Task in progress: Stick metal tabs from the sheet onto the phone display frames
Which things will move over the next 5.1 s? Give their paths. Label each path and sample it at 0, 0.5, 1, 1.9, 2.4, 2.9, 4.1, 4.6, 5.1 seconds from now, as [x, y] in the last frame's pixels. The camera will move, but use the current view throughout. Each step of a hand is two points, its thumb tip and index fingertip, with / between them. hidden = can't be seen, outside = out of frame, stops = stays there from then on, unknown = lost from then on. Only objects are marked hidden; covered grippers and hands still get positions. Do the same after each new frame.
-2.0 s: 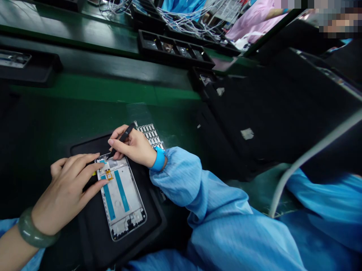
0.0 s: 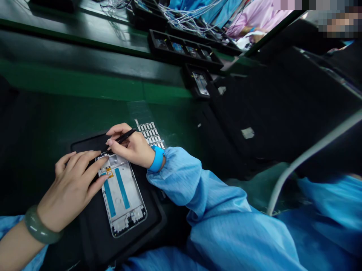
black tweezers: [120, 140] [118, 140] [108, 151] [120, 141] [118, 140] [118, 135] [117, 124] [134, 70] hidden
black tray with phone display frame: [119, 195] [119, 195] [119, 195] [119, 195] [119, 195] [119, 195] [121, 194] [89, 67] [30, 52]
black tray with phone display frame: [201, 82] [201, 82] [201, 82] [201, 82] [201, 82] [201, 82] [201, 82] [201, 82] [190, 68]
left hand: [103, 175]/[108, 160] [104, 175]/[107, 160] [105, 177]/[106, 160] [107, 178]/[107, 160] [107, 178]/[107, 160] [108, 178]/[106, 158] [108, 176]/[107, 156] [90, 161]/[87, 140] [92, 165]/[94, 148]
right hand: [107, 143]/[106, 135] [106, 142]/[102, 133] [101, 150]/[93, 144] [106, 145]/[104, 137] [103, 143]/[102, 136] [105, 141]/[105, 135] [115, 128]/[114, 125] [134, 75]/[139, 78] [171, 86]/[175, 81]

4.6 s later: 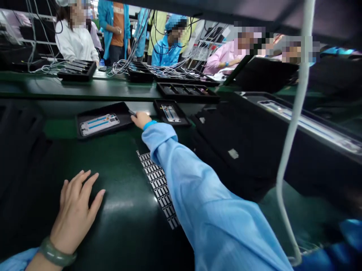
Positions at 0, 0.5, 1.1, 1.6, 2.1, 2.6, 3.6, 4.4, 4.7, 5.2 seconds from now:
black tweezers: [133, 114] hidden hidden hidden [162, 147] [149, 145] [139, 157] [113, 178] [110, 180] [110, 180]
black tray with phone display frame: [102, 122] [49, 128] stops
black tray with phone display frame: [171, 114] [171, 112] [155, 114] [111, 211] [109, 232] stops
small metal tab: hidden hidden hidden hidden [139, 153] [138, 153] [120, 173] [97, 194] stops
left hand: [100, 192]/[98, 173] [101, 196]/[103, 179] [103, 192]/[102, 178] [90, 185]/[64, 165] [98, 197]/[89, 167] [152, 185]/[149, 170] [122, 173]/[118, 177] [92, 224]/[93, 206] [93, 225]/[93, 206] [92, 225]/[99, 202]
right hand: [133, 117]/[137, 118] [163, 121]/[166, 117] [158, 127]/[154, 121] outside/[117, 261] [152, 145]/[154, 146] [141, 146]/[144, 147] [126, 164]/[123, 156] [96, 185]/[103, 182] [94, 188]/[100, 184] [95, 188]/[99, 184]

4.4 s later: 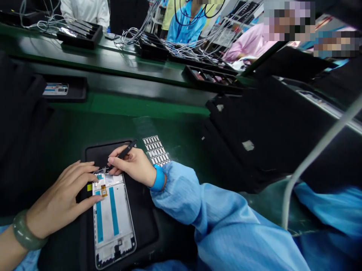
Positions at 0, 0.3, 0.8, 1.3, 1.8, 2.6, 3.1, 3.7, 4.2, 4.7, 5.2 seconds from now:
black tweezers: [121, 156] [118, 158] [118, 157] [123, 148] [115, 158] [108, 165] [116, 157] [111, 162] [112, 159] [105, 169] [110, 162]
left hand: [97, 197]/[98, 181] [98, 198]/[99, 181] [98, 198]/[105, 177] [100, 199]/[106, 176] stops
right hand: [105, 161]/[110, 159] [102, 164]/[106, 161] [102, 164]/[105, 161] [108, 151]/[111, 148] [103, 163]/[103, 156] [100, 168]/[94, 164] [103, 163]/[102, 159] [99, 167]/[96, 163] [101, 165]/[99, 161] [99, 170]/[95, 168] [101, 166]/[99, 161]

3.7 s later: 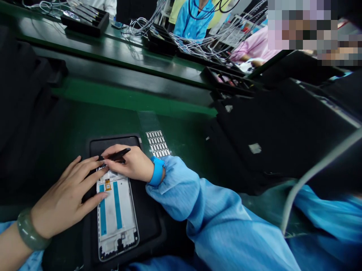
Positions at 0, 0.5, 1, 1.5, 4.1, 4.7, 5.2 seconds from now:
black tweezers: [116, 157] [118, 154] [109, 164] [115, 157] [161, 128] [170, 138] [186, 137]
clear sheet of metal tabs: [159, 148] [159, 148] [159, 148] [159, 148] [159, 148] [178, 168] [183, 165]
right hand: [104, 162]/[101, 157] [106, 159]/[104, 155] [103, 164]/[99, 162] [106, 160]/[104, 155] [156, 130]/[152, 125] [163, 144]/[161, 132] [174, 141]/[172, 133]

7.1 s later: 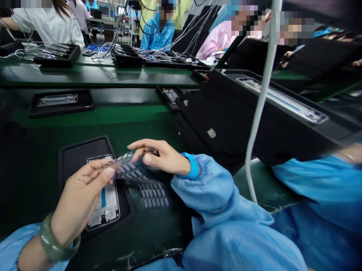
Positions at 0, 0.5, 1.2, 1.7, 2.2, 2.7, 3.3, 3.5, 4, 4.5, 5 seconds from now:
black tweezers: [152, 152] [184, 181] [152, 137] [151, 138] [151, 134] [127, 130] [110, 134] [112, 139] [107, 149] stops
clear sheet of metal tabs: [136, 173] [152, 179] [141, 186] stops
small metal tab: hidden hidden [138, 149] [138, 149] [139, 148] [110, 146] [90, 152] [93, 152] [91, 160] stops
left hand: [116, 166]/[111, 160] [134, 153]/[130, 136] [132, 162]/[137, 154] [133, 163]/[137, 155] [134, 165]/[139, 154] [118, 149]/[118, 150] [90, 169]/[96, 163] [92, 181]/[94, 165] [92, 189]/[90, 173] stops
right hand: [136, 165]/[127, 152] [172, 181]/[170, 185] [141, 137]/[146, 140] [141, 136]/[145, 139] [144, 136]/[144, 135] [113, 131]/[119, 127] [95, 135]/[100, 136] [98, 138]/[102, 137] [91, 151]/[95, 149] stops

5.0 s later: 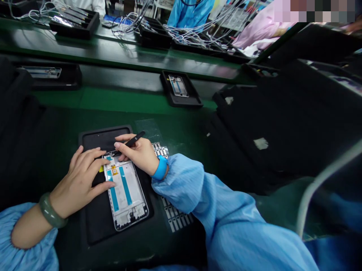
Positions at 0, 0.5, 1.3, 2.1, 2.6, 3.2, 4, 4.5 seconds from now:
black tweezers: [129, 144] [125, 143] [121, 143] stops
right hand: [114, 144]/[114, 139] [111, 146]/[111, 139] [111, 145]/[109, 137] [110, 145]/[105, 139] stops

